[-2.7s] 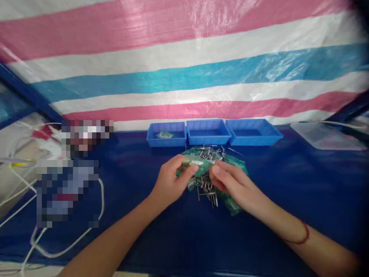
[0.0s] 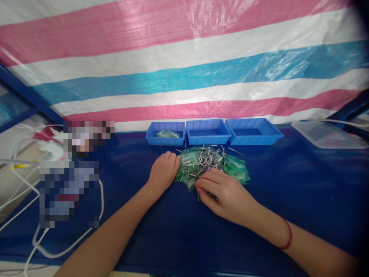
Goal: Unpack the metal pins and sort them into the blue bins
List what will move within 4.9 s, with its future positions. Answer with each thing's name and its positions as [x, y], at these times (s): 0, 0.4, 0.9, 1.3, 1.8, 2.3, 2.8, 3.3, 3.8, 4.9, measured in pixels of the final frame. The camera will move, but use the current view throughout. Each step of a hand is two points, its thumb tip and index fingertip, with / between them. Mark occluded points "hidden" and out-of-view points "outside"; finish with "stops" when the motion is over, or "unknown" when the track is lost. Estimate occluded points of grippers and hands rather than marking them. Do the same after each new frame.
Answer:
small green packet of pins: [180, 169] [169, 156] [244, 146] [239, 146] [219, 161] [214, 169] [227, 165] [210, 158] [214, 162] [175, 130]
left hand: [179, 159]/[175, 165] [163, 144]/[162, 154] [207, 133]/[205, 147] [211, 150]/[205, 155] [212, 160]/[212, 158] [200, 166]/[211, 164] [205, 165]/[212, 169] [210, 162]/[210, 168] [212, 169]/[205, 182] [172, 126]/[164, 120]
right hand: [200, 188]/[198, 193] [201, 187]/[198, 190] [239, 142]/[245, 153] [235, 144]/[241, 153] [219, 162]/[221, 169] [226, 150]/[213, 173] [225, 170]/[227, 164] [213, 185]/[209, 167] [213, 175]/[217, 190] [237, 147]/[239, 156]

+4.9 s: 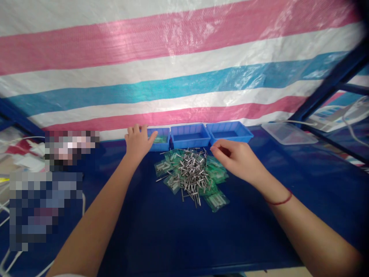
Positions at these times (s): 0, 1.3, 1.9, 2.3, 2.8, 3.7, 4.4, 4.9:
small green packet of pins: [159, 138] [150, 142] [150, 142] [150, 142] [150, 142] hidden hidden hidden
small green packet of pins: [217, 170] [188, 168] [185, 179] [180, 165] [191, 172] [137, 136] [149, 141] [149, 141]
left hand: [156, 133]/[149, 128] [189, 173]/[188, 180] [185, 165]/[188, 186] [182, 168]/[181, 169] [181, 176]/[193, 164] [142, 141]/[141, 140] [163, 155]/[166, 153] [177, 169]/[184, 170]
right hand: [212, 150]/[215, 158] [192, 179]/[193, 175] [203, 178]/[189, 175] [197, 172]/[203, 188] [195, 165]/[204, 180] [196, 165]/[198, 173] [215, 174]/[212, 161] [216, 180]/[211, 163]

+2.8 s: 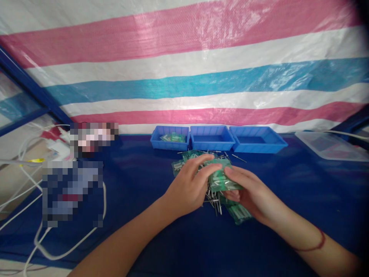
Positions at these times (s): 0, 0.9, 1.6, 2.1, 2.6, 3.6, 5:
small green packet of pins: [222, 176] [159, 131] [170, 137] stops
small green packet of pins: hidden hidden [239, 182] [243, 177] [238, 184] [212, 181] [215, 180]
left hand: [207, 178]/[223, 167] [163, 136]/[161, 136] [184, 153]/[187, 152] [199, 169]/[206, 171] [231, 203]/[226, 185] [217, 179]/[209, 182] [222, 179]/[213, 186]
right hand: [224, 169]/[232, 186] [225, 169]/[225, 178] [239, 180]/[235, 165] [240, 187]/[234, 168] [231, 185]/[232, 180] [217, 191]/[225, 200] [230, 183]/[219, 172]

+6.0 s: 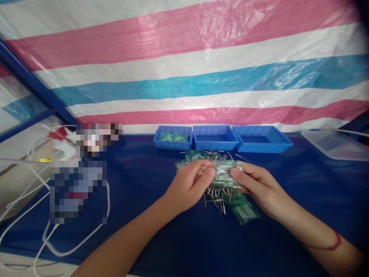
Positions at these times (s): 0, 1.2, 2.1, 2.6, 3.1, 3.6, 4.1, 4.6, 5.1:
small green packet of pins: [226, 173] [175, 137] stops
small green packet of pins: [183, 165] [183, 165] [186, 165] [219, 181] [220, 173] [220, 175] [224, 168] [211, 172] [215, 178]
left hand: [213, 172]/[216, 169] [172, 143]/[168, 134] [188, 166]/[184, 163] [214, 180]/[222, 179] [218, 179]/[215, 161] [214, 177]/[217, 175] [207, 163]/[213, 176] [214, 167]/[210, 174] [215, 178]/[223, 178]
right hand: [229, 172]/[226, 180] [224, 181]/[227, 188] [219, 187]/[220, 189] [224, 173]/[227, 193] [229, 170]/[237, 182] [233, 162]/[228, 190] [229, 175]/[226, 177] [225, 179]/[221, 164] [223, 172]/[221, 181]

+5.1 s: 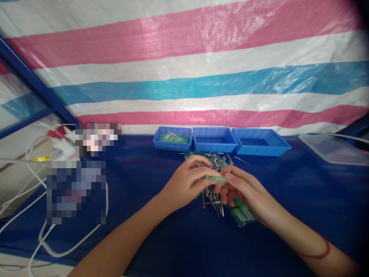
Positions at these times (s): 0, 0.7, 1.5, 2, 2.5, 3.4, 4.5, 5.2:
small green packet of pins: [214, 179] [202, 155] [175, 138] stops
small green packet of pins: [243, 215] [243, 215] [243, 215] [244, 212] [248, 206] [237, 196] [215, 186] [217, 182]
left hand: [214, 180]/[222, 179] [199, 161]/[195, 155] outside unknown
right hand: [222, 173]/[220, 183] [226, 172]/[230, 167] [251, 210]/[256, 206] [244, 220]/[248, 209] [250, 206]/[242, 197] [250, 209]/[240, 191] [229, 195]/[223, 197] [230, 171]/[227, 196]

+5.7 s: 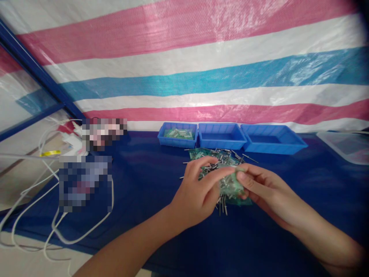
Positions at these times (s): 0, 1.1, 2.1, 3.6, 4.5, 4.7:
small green packet of pins: [229, 183] [170, 123] [178, 133] stops
small green packet of pins: hidden hidden [251, 173] [213, 174] [229, 175] [213, 157]
left hand: [217, 185]/[231, 173] [172, 121]/[165, 114] [218, 177]/[224, 173] [218, 171]/[215, 170] [227, 186]/[225, 171] [209, 165]/[208, 156]
right hand: [235, 174]/[231, 179] [248, 170]/[244, 170] [264, 177]/[258, 177] [234, 181]/[231, 176] [235, 178]/[232, 182] [242, 171]/[235, 171]

